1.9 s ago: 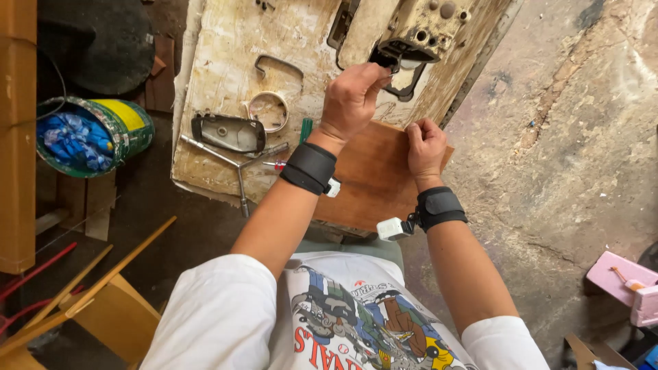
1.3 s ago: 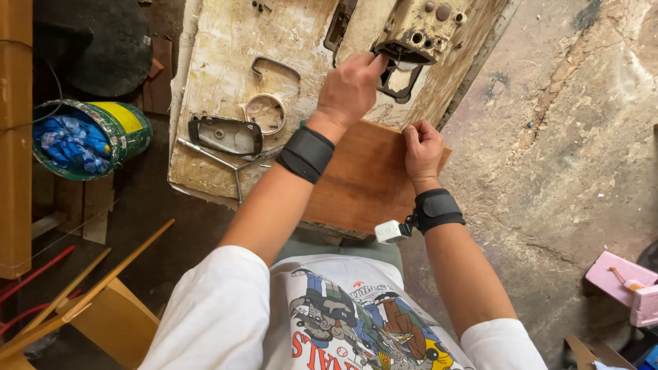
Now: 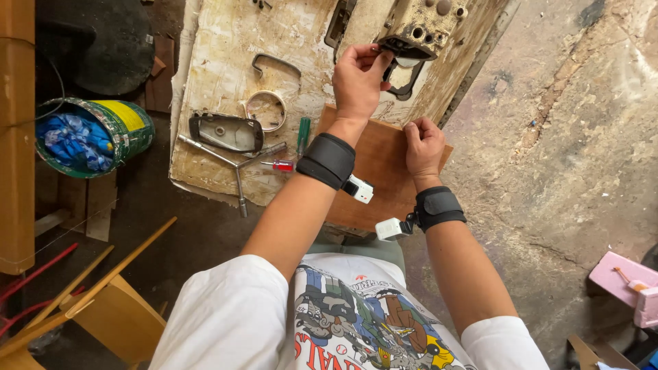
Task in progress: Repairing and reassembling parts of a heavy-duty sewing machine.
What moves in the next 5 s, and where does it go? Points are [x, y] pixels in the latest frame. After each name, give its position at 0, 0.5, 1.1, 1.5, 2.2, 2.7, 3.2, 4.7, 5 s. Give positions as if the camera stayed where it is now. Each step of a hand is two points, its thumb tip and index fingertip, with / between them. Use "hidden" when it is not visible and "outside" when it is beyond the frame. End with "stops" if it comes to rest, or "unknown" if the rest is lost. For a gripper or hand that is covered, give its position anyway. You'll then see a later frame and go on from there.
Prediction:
small bent metal thread guide: hidden [386, 58] [387, 48] [389, 49] [394, 51] [391, 50] [385, 42] [364, 75] [364, 77]
left hand: [389, 49]/[382, 48] [387, 53]/[378, 50] [388, 50]/[377, 50] [388, 47]/[388, 47] [389, 45]/[391, 56] [385, 41]/[388, 52] [378, 37]/[382, 56] [354, 69]/[359, 67] [353, 72]/[358, 67]
right hand: [411, 122]/[410, 131] [409, 123]/[408, 131] [408, 119]/[405, 127] [408, 51]/[396, 64] [402, 52]/[399, 65] [399, 54]/[392, 55] [397, 109]/[391, 119] [391, 133]/[385, 133] [378, 90]/[372, 83]

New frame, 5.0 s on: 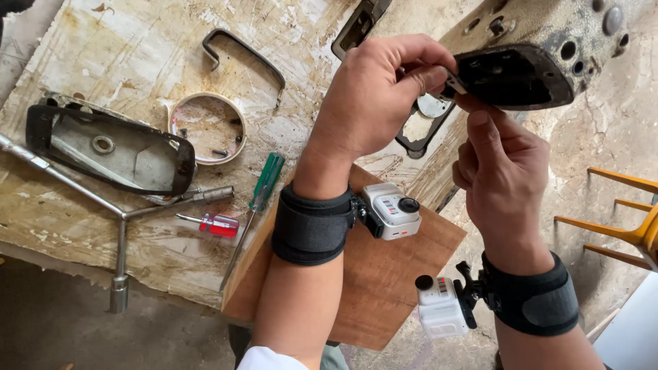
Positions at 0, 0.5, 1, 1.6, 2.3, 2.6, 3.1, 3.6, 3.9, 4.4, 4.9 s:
small bent metal thread guide: [458, 86] [459, 85] [469, 91] [467, 93] [469, 110] [472, 104] [477, 84] [475, 97] [467, 107] [465, 104] [474, 107]
left hand: [446, 70]/[454, 64] [448, 69]/[451, 63] [458, 85]/[464, 75] [460, 73]/[452, 71] [468, 88]/[459, 92] [469, 84]/[457, 88] [467, 65]/[458, 72] [471, 78]/[469, 81] [470, 80]/[467, 74] [455, 77]/[442, 86] [445, 78]/[446, 65]
right hand: [482, 115]/[457, 101] [477, 104]/[449, 92] [484, 97]/[461, 112] [493, 99]/[474, 99] [487, 118]/[461, 113] [496, 108]/[471, 102] [500, 94]/[465, 91] [496, 108]/[475, 116] [492, 115]/[461, 119] [495, 119]/[463, 119] [502, 129]/[470, 137]

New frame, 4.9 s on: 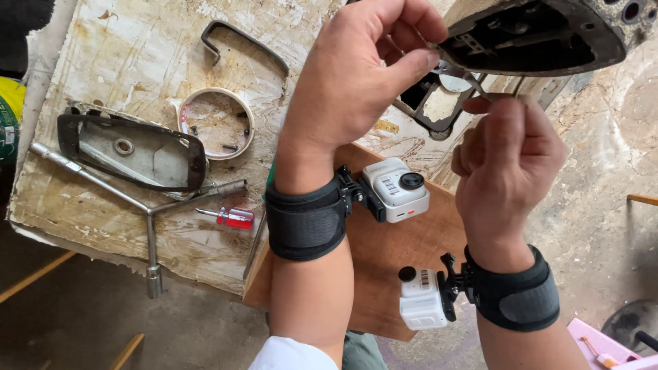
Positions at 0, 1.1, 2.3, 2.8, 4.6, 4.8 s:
small bent metal thread guide: [473, 82] [477, 70] [488, 67] [487, 68] [462, 70] [467, 71]
left hand: [437, 50]/[438, 34] [440, 39]/[434, 51] [464, 44]/[450, 44] [460, 41]/[451, 40] [417, 63]/[432, 59] [436, 71]/[431, 78]
right hand: [507, 106]/[472, 116] [474, 96]/[459, 98] [478, 98]/[463, 98] [462, 101]/[461, 97] [491, 106]/[489, 99] [486, 104]/[489, 93]

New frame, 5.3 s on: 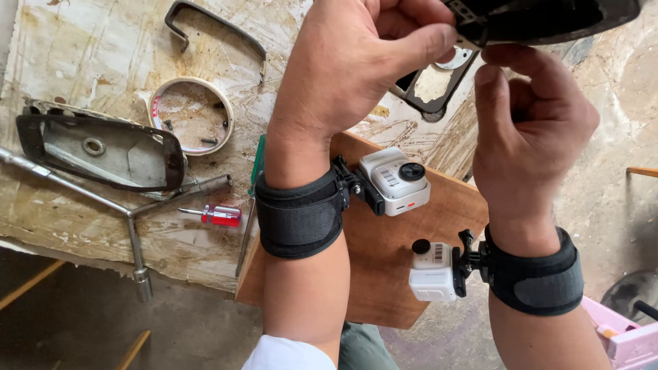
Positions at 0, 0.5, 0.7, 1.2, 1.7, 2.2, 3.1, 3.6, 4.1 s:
small bent metal thread guide: [475, 39] [492, 40] [502, 36] [470, 32] [480, 42] [485, 29] [467, 23] [460, 24] [467, 27]
left hand: [450, 36]/[446, 22] [479, 43]/[476, 32] [491, 44]/[478, 42] outside/[442, 4] [463, 40]/[457, 32] [474, 26]/[476, 11] [464, 5]/[449, 6] outside/[433, 14] outside/[432, 13]
right hand: [488, 66]/[489, 53] [493, 62]/[489, 44] [502, 59]/[509, 60] [503, 61]/[520, 42] [485, 69]/[506, 29] [484, 45]/[485, 39] [463, 38]/[479, 31] [473, 53]/[479, 40] [465, 90]/[467, 82]

